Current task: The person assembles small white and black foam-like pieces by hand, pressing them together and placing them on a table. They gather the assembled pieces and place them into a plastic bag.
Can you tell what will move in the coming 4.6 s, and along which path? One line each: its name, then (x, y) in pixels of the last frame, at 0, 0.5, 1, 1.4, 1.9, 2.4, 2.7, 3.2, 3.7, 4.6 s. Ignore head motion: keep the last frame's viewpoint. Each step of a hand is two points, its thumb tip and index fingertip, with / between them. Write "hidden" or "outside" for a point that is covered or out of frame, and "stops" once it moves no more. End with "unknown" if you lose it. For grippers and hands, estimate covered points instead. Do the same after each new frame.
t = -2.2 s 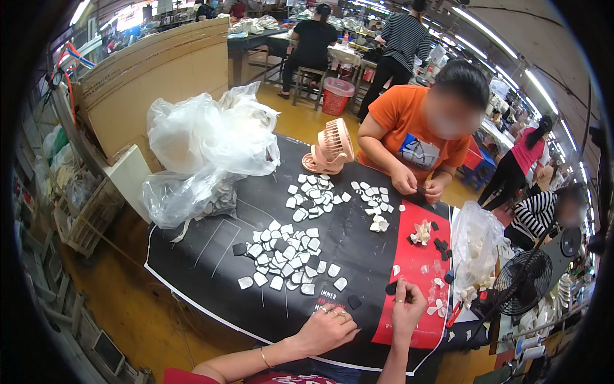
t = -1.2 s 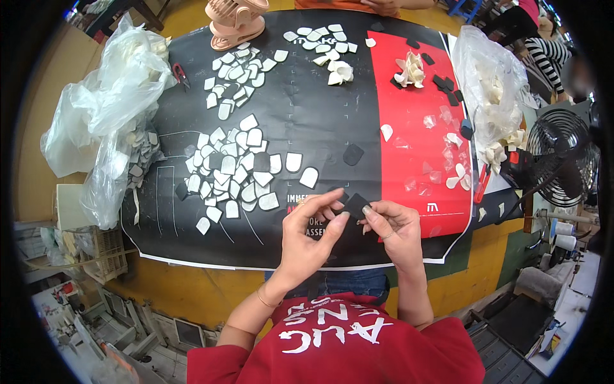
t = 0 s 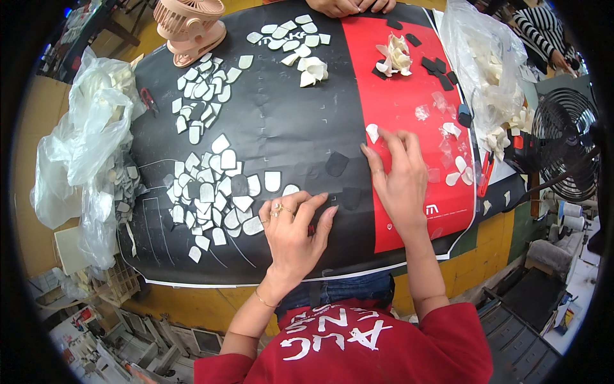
black foam piece: (351, 199) hidden hidden hidden (356, 211) (354, 212) (354, 212) (354, 211) (353, 211) (354, 202)
white foam piece: (372, 132) (347, 225) (340, 226) (365, 214) (357, 203) (354, 204) stops
left hand: (331, 210)/(322, 199) (340, 232)/(346, 213) (332, 227)/(325, 206) (341, 234)/(347, 213) stops
right hand: (371, 151)/(382, 139) (355, 234)/(344, 227) (344, 253)/(351, 208) (372, 212)/(370, 207) (365, 199)/(361, 194) (370, 198)/(361, 193) (369, 196)/(361, 192) (367, 196)/(360, 192) (356, 203)/(361, 193) (354, 171)/(360, 166)

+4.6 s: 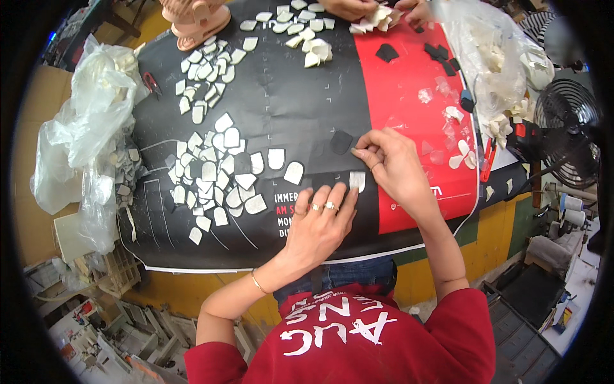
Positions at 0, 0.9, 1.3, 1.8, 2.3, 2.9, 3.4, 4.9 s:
black foam piece: (342, 142) (342, 142) (354, 167) (349, 185) stops
white-on-black foam piece: (294, 173) (294, 173) (323, 169) (315, 159) (285, 162) stops
white foam piece: hidden hidden hidden hidden (312, 115) (338, 178) (336, 158) (335, 150)
left hand: (347, 216)/(353, 194) (261, 186)/(255, 170) (349, 212)/(349, 189) (349, 200)/(335, 175) (320, 189)/(311, 170) (335, 187)/(338, 180) (333, 167)/(336, 162) (324, 162)/(321, 148)
right hand: (358, 151)/(363, 147) (366, 136)/(366, 125) (358, 171)/(359, 156) (299, 49)/(299, 41) (322, 112)/(311, 107) (348, 187)/(340, 171) (347, 171)/(338, 150) (346, 167)/(339, 159)

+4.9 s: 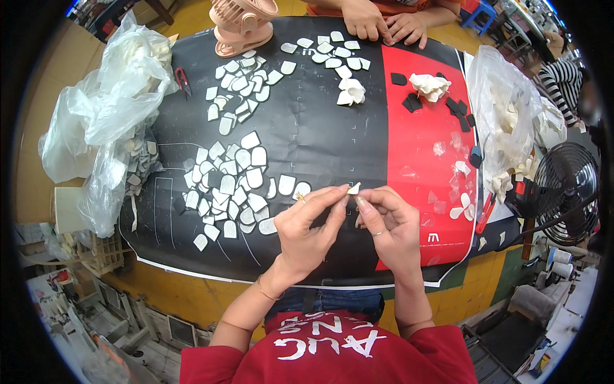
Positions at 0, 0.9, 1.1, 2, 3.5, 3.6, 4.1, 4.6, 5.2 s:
white foam piece: (353, 189) (352, 198) (346, 190) (320, 117) (361, 168) (361, 168) (363, 170) (318, 128) (316, 120)
white foam piece: hidden hidden hidden (352, 176) (339, 158) stops
white foam piece: hidden hidden hidden hidden hidden hidden hidden (386, 150) (369, 156)
left hand: (340, 198)/(341, 185) (341, 202)/(345, 199) (328, 191)/(332, 190) (338, 177)/(339, 170) (343, 190)/(351, 167) (345, 192)/(352, 167) (348, 187)/(353, 171) (319, 154)/(314, 142) (356, 173)/(358, 163)
right hand: (360, 206)/(354, 197) (359, 205)/(360, 199) (368, 201)/(370, 197) (372, 189)/(374, 182) (358, 187)/(362, 178) (359, 186)/(362, 178) (362, 186)/(365, 179) (387, 170)/(389, 165) (372, 174)/(374, 169)

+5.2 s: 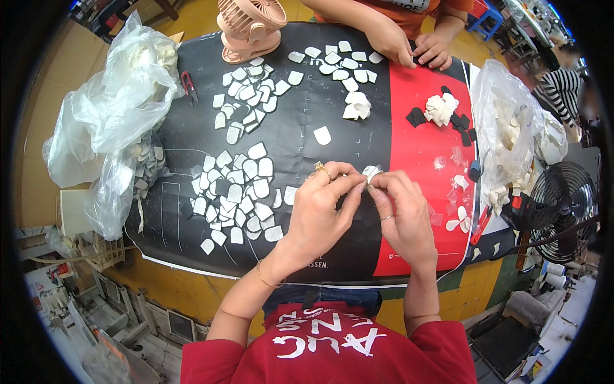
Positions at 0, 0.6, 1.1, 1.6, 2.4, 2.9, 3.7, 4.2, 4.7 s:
white foam piece: (322, 135) (322, 135) (322, 135) (324, 136) (357, 181) (363, 188) (368, 198) (425, 174) (427, 175)
white foam piece: (372, 177) (370, 173) (368, 173) (335, 160) stops
left hand: (359, 188)/(361, 178) (358, 186)/(357, 179) (354, 180)/(352, 174) (321, 144)/(316, 137) (343, 186)/(346, 177) (353, 203)/(358, 189) (357, 205)/(359, 199) (352, 237)/(356, 225) (342, 245)/(343, 227)
right hand: (374, 190)/(376, 184) (370, 190)/(372, 183) (377, 187)/(380, 182) (389, 174)/(401, 178) (360, 197)/(362, 189) (367, 204)/(368, 196) (374, 209)/(375, 206) (413, 178)/(423, 179) (390, 175)/(396, 173)

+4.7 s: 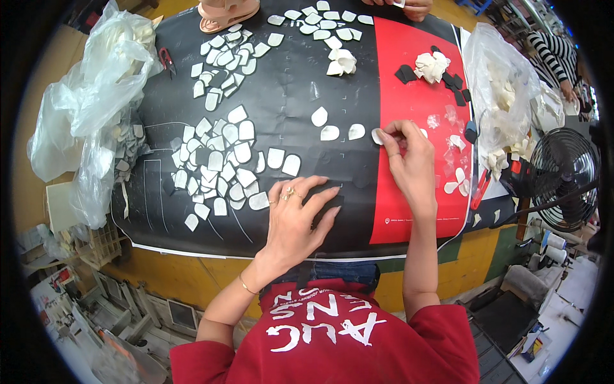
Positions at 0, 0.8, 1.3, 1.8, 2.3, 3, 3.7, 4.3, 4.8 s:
white foam piece: (356, 132) (356, 132) (356, 132) (356, 132) (356, 132) (356, 132) (356, 132) (351, 178) (337, 219)
white foam piece: (378, 136) (372, 192) (361, 181) (361, 181) (360, 179) (361, 177) (350, 171) (314, 174) (314, 174)
left hand: (334, 211)/(334, 190) (357, 211)/(361, 196) (350, 207)/(356, 189) (351, 206)/(356, 189) (353, 207)/(353, 189) (351, 203)/(356, 182) (342, 193)/(342, 178) (347, 203)/(340, 180) (333, 224)/(330, 194)
right hand: (382, 134)/(388, 132) (377, 191)/(375, 185) (366, 178)/(369, 174) (365, 178)/(368, 174) (364, 176)/(368, 173) (367, 174)/(375, 172) (383, 149)/(392, 138) (356, 178)/(352, 159) (341, 228)/(345, 201)

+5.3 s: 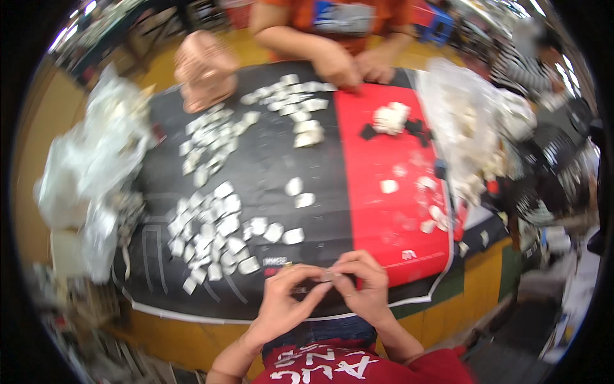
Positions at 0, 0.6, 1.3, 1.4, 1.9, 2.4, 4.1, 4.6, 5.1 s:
white foam piece: (329, 276) (342, 263) (356, 249) (349, 251) (335, 259) (327, 256) (310, 256) (307, 246) (304, 237)
left hand: (328, 286)/(324, 268) (324, 293)/(321, 288) (326, 274)/(327, 254) (325, 271)/(323, 251) (326, 266)/(318, 251) (319, 279)/(318, 262) (316, 270)/(317, 250) (301, 258)/(304, 241) (297, 258)/(294, 242)
right hand: (333, 276)/(334, 270) (332, 286)/(335, 278) (354, 254)/(354, 244) (353, 255)/(351, 246) (340, 262)/(338, 248) (335, 255)/(334, 248) (314, 253)/(321, 229) (309, 228)/(326, 210) (305, 229)/(318, 215)

